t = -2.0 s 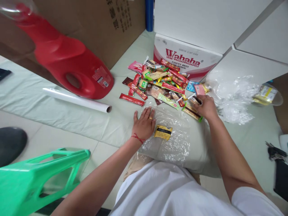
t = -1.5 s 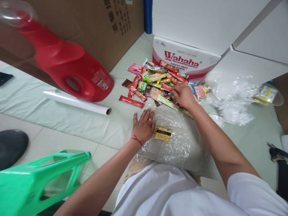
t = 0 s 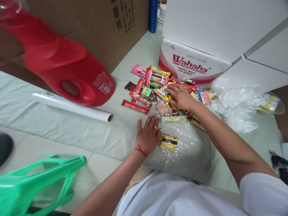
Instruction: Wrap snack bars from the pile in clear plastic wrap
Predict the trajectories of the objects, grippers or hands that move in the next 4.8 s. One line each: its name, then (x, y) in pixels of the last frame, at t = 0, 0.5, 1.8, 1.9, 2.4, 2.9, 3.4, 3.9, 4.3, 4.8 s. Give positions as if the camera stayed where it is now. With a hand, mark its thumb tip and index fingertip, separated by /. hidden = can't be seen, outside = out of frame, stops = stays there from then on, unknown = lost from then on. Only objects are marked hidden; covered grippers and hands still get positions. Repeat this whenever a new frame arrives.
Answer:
yellow snack bar with black stripe: (210, 95) (210, 95) (209, 94) (209, 94) (213, 96) (169, 142) stops
clear plastic wrap sheet: (172, 148) (172, 149) (172, 149) (172, 150) (172, 149) (170, 153) (170, 150) (170, 147) (171, 149) (170, 150)
brown and clear biscuit packet: (164, 108) (159, 109) (160, 96) stops
right hand: (168, 100)/(165, 89) (162, 121)/(154, 114) unknown

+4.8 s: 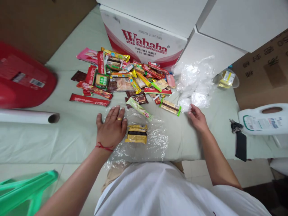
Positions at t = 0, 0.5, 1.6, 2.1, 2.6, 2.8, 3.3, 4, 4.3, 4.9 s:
yellow snack bar with black stripe: (136, 137) (136, 137) (133, 133) (130, 137) (130, 140) (130, 140) (130, 138) (131, 136) stops
yellow snack bar with black stripe: (137, 131) (137, 131) (133, 128) (130, 132) (131, 134) (131, 134) (131, 132) (130, 131) stops
clear plastic wrap sheet: (140, 139) (138, 139) (133, 139) (132, 141) (133, 140) (135, 138) (131, 132) (127, 130) (124, 130) (127, 132)
left hand: (126, 119)/(125, 108) (124, 119)/(125, 108) (124, 120)/(126, 109) (123, 120)/(125, 109) (119, 119)/(121, 108) (119, 120)/(122, 109) (118, 122)/(122, 110) (119, 149)/(121, 138) (108, 137)/(112, 138) (105, 130)/(107, 137)
right hand: (190, 111)/(192, 106) (150, 143)/(148, 127) (137, 136)/(133, 122) (135, 139)/(128, 126) (142, 169)/(137, 156) (142, 157)/(137, 155) (138, 139)/(136, 138) (136, 129)/(139, 132) (135, 127)/(139, 131) (139, 128)/(134, 125)

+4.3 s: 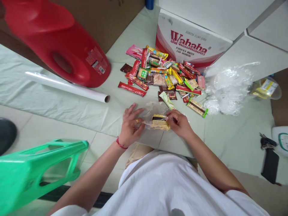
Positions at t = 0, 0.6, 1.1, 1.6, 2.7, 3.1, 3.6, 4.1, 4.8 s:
yellow snack bar with black stripe: (160, 124) (159, 124) (159, 124) (164, 124) (163, 123) (164, 122) (161, 119) (161, 120) (160, 121)
yellow snack bar with black stripe: (160, 119) (160, 120) (160, 120) (166, 122) (164, 121) (164, 120) (162, 117) stops
clear plastic wrap sheet: (157, 119) (158, 121) (158, 124) (164, 122) (166, 122) (162, 122) (160, 118) (161, 121) (159, 122)
left hand: (143, 122)/(145, 124) (141, 116)/(140, 122) (146, 140)/(150, 141) (162, 126)/(166, 118) (162, 127)/(163, 120) (163, 126)/(162, 121) (152, 125)/(157, 126) (151, 113)/(163, 99) (157, 117)/(164, 111)
right hand: (167, 119)/(169, 123) (169, 120)/(164, 117) (168, 120)/(164, 119) (172, 117)/(168, 118) (165, 109)/(167, 109) (165, 114)/(163, 117) (159, 131)/(151, 118) (160, 133)/(151, 123) (160, 134)/(151, 126)

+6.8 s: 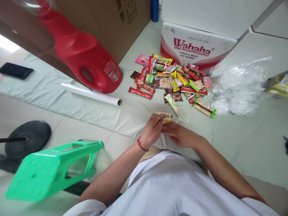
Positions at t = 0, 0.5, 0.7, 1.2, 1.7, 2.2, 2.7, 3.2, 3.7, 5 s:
clear plastic wrap sheet: (169, 118) (165, 121) (165, 122) (168, 123) (174, 123) (176, 122) (179, 123) (179, 124) (174, 120) (168, 117)
left hand: (161, 120)/(166, 116) (170, 131)/(172, 121) (159, 138)/(166, 130) (161, 126)/(165, 123) (163, 130)/(171, 119) (163, 130)/(170, 118) (164, 130)/(171, 118) (165, 130)/(172, 119) (164, 131)/(172, 120) (171, 124)/(164, 107)
right hand: (169, 136)/(158, 135) (168, 117)/(160, 115) (168, 118)/(160, 115) (168, 119)/(160, 115) (181, 121)/(179, 120) (194, 132)/(192, 130) (191, 146)/(188, 144) (183, 124)/(185, 119) (176, 119)/(182, 122) (165, 145)/(160, 137)

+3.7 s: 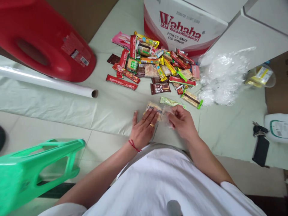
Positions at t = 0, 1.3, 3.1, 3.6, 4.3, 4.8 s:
yellow snack bar with black stripe: (154, 112) (154, 109) hidden hidden (269, 65) (269, 65)
yellow snack bar with black stripe: (154, 110) (154, 109) hidden hidden (269, 65) (269, 65)
clear plastic wrap sheet: (160, 114) (154, 110) hidden hidden (269, 65) (269, 65)
clear plastic wrap sheet: hidden hidden hidden hidden (223, 92) (218, 84)
heap of crumpled plastic wrap: (224, 78) (224, 78) (224, 78) (224, 78) (224, 78) (223, 71)
left hand: (151, 124)/(160, 113) (158, 117)/(151, 99) unknown
right hand: (164, 112)/(170, 115) (153, 138)/(147, 131) unknown

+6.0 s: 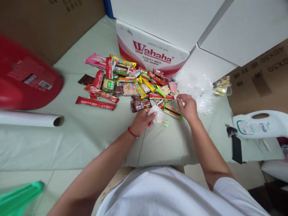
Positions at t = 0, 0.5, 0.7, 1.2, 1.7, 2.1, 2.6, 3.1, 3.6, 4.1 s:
clear plastic wrap sheet: (156, 113) (163, 113) (161, 115) (161, 120) (165, 123) (164, 123) (167, 126) (174, 125) (167, 135) (156, 144)
left hand: (159, 113)/(153, 115) (162, 119)/(156, 113) (163, 120)/(160, 119) (161, 117)/(158, 122) (158, 115)/(154, 118) (159, 115)/(155, 119) (165, 125)/(162, 120) (161, 117)/(156, 120) (147, 124)/(141, 128) (124, 142)/(120, 147)
right hand: (177, 100)/(174, 99) (167, 115)/(168, 117) (161, 121)/(162, 121) (162, 122)/(163, 121) (174, 121)/(174, 120) (166, 135)/(172, 123) (171, 120)/(170, 123) (190, 120)/(189, 126) (196, 127)/(193, 133) (184, 128)/(180, 134)

